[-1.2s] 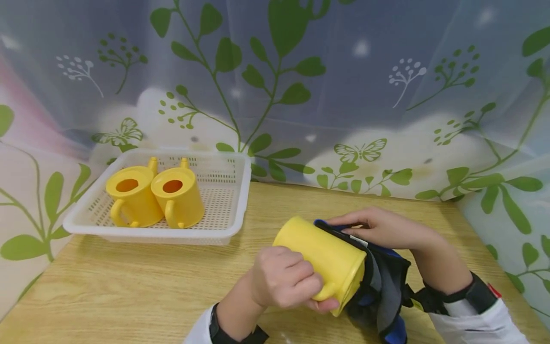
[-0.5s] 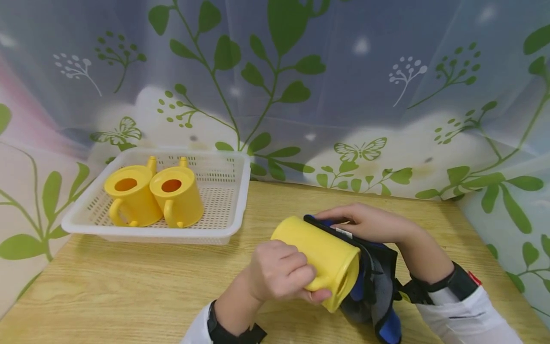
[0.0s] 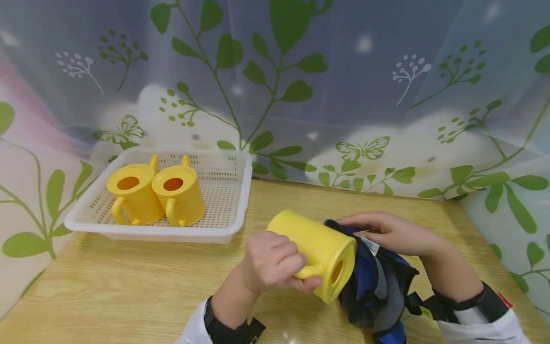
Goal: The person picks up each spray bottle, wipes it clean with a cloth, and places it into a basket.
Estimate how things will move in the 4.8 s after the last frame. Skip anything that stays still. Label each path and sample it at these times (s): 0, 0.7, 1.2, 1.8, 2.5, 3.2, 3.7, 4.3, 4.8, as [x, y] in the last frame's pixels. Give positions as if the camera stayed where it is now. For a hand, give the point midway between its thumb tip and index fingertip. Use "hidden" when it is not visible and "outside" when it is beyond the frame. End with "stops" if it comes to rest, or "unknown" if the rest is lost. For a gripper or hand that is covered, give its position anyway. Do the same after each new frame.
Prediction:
yellow plastic watering can: [312, 250] [319, 256] [324, 261] [319, 256] [310, 248] [301, 239] [308, 242] [313, 252] [311, 252]
blue and gray cloth: [376, 282] [382, 289] [376, 282] [377, 284] [372, 284] [371, 292] [372, 289] [371, 296] [374, 296]
left hand: [306, 265] [311, 271] [321, 284] [312, 274] [303, 258] [298, 252] [302, 257] [309, 268] [308, 266]
right hand: [341, 226] [351, 233] [324, 222] [336, 226] [342, 229] [345, 237] [351, 229] [339, 245] [345, 249]

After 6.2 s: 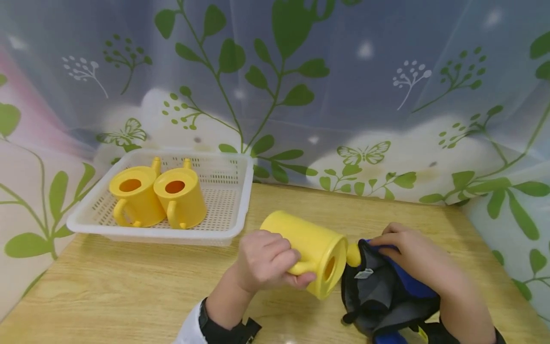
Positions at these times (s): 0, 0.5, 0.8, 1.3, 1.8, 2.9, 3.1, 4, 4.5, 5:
yellow plastic watering can: [305, 250] [299, 239] [279, 217] [241, 192] [225, 184] [220, 185] [219, 187] [220, 199] [215, 201] [215, 201]
blue and gray cloth: [387, 290] [398, 274] [405, 252] [432, 241] [434, 246] [432, 251] [430, 253] [416, 260] stops
left hand: [301, 260] [278, 227] [244, 204] [208, 193] [199, 186] [207, 188] [206, 190] [207, 203] [200, 215] [197, 213]
right hand: [369, 245] [395, 220] [419, 203] [457, 193] [459, 197] [449, 201] [442, 204] [407, 231] [404, 236] [399, 235]

